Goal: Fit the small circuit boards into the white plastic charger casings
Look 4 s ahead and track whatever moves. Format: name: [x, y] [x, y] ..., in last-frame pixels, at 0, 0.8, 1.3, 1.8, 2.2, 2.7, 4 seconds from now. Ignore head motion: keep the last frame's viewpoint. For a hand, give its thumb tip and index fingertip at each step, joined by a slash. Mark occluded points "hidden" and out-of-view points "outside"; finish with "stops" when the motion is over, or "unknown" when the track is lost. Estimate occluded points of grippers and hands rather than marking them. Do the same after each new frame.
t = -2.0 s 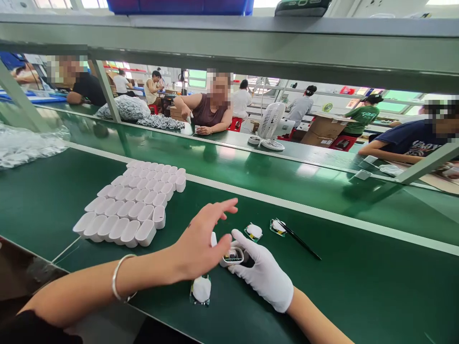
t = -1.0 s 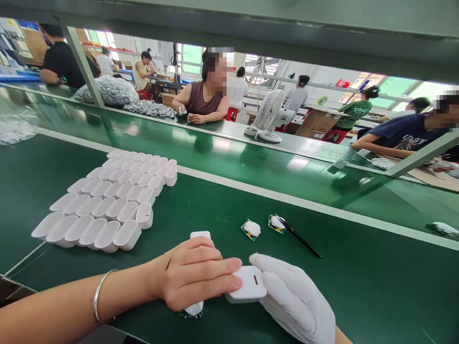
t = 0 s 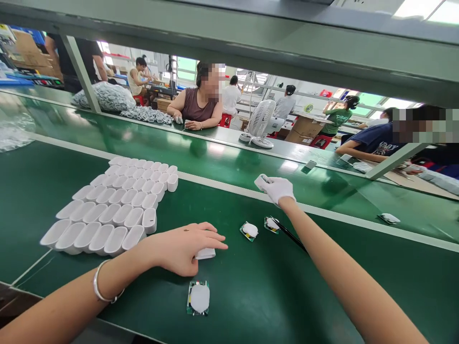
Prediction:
white plastic charger casing: [261, 183] [123, 23] stops
white plastic charger casing: [205, 253] [220, 241] [221, 243] [221, 245] [221, 246] [222, 245] [248, 283]
small circuit board with white pad: [249, 230] [246, 235] [238, 250] [233, 250] [234, 252] [233, 250] hidden
left hand: [193, 260]/[228, 249] [221, 252]/[229, 231] [222, 252]/[232, 233] [221, 250]/[232, 234] [221, 251]/[234, 235] [221, 248]/[234, 235] [228, 283]/[246, 286]
right hand: [258, 180]/[261, 189] [248, 240]/[251, 230] [247, 255]/[238, 250] [247, 259]/[239, 244] [246, 260]/[239, 251] [246, 256]/[236, 250] [257, 263]/[237, 273]

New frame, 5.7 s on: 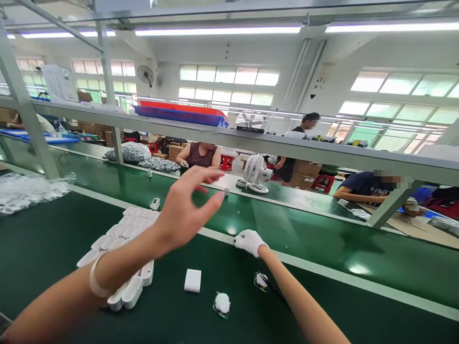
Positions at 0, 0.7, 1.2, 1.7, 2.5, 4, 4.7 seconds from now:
small circuit board with white pad: [237, 241] [236, 259] stops
smartphone in dark case: [250, 128] [265, 128] [260, 145] stops
left hand: [220, 190]/[225, 174] [273, 134]/[248, 124] [259, 160]/[244, 133] [260, 159]/[246, 131] [247, 153]/[246, 133] [260, 159]/[241, 132] [256, 156]/[242, 132]
right hand: [237, 244]/[238, 245] [291, 149]/[277, 146] unknown

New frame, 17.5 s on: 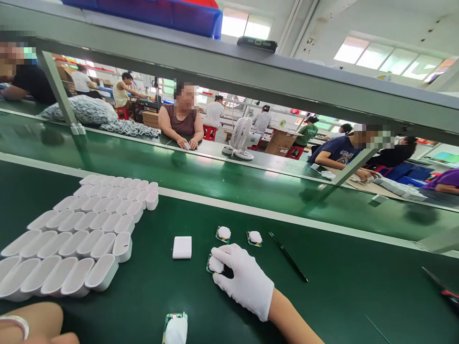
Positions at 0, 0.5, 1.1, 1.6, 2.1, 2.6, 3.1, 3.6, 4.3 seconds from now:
white plastic charger casing: [182, 247] [182, 247] [192, 251] [201, 255] [200, 257] [201, 256] [208, 270] [210, 254] [220, 283]
small circuit board with white pad: [216, 264] [215, 264] [216, 263] [218, 255] [211, 260] [210, 259] [213, 276] [211, 253] hidden
right hand: [224, 274]/[221, 274] [223, 274]/[222, 273] [221, 273]/[213, 257] [224, 259]/[221, 252] [220, 262]/[211, 261] [220, 262]/[208, 256] [209, 262]/[203, 254] [215, 251]/[210, 246] [225, 280]/[213, 265]

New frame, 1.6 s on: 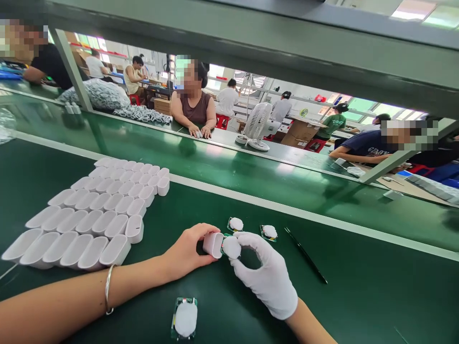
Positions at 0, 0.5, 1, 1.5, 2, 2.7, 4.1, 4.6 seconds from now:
white plastic charger casing: [213, 245] [212, 247] [213, 246] [221, 261] [224, 245] [234, 277] hidden hidden
small circuit board with white pad: [231, 247] [224, 251] [223, 250] [226, 267] [224, 244] hidden hidden hidden
left hand: [215, 255]/[221, 234] [213, 253]/[223, 236] [214, 252]/[224, 234] [223, 277]/[235, 241] [222, 249]/[229, 239] [209, 282]/[226, 299] [147, 233]/[157, 216] [150, 232]/[154, 226]
right hand: [238, 252]/[235, 244] [233, 254]/[224, 252] [233, 254]/[221, 247] [222, 254]/[215, 244] [229, 243]/[223, 237] [238, 273]/[226, 257] [227, 249]/[230, 246] [229, 248]/[230, 243]

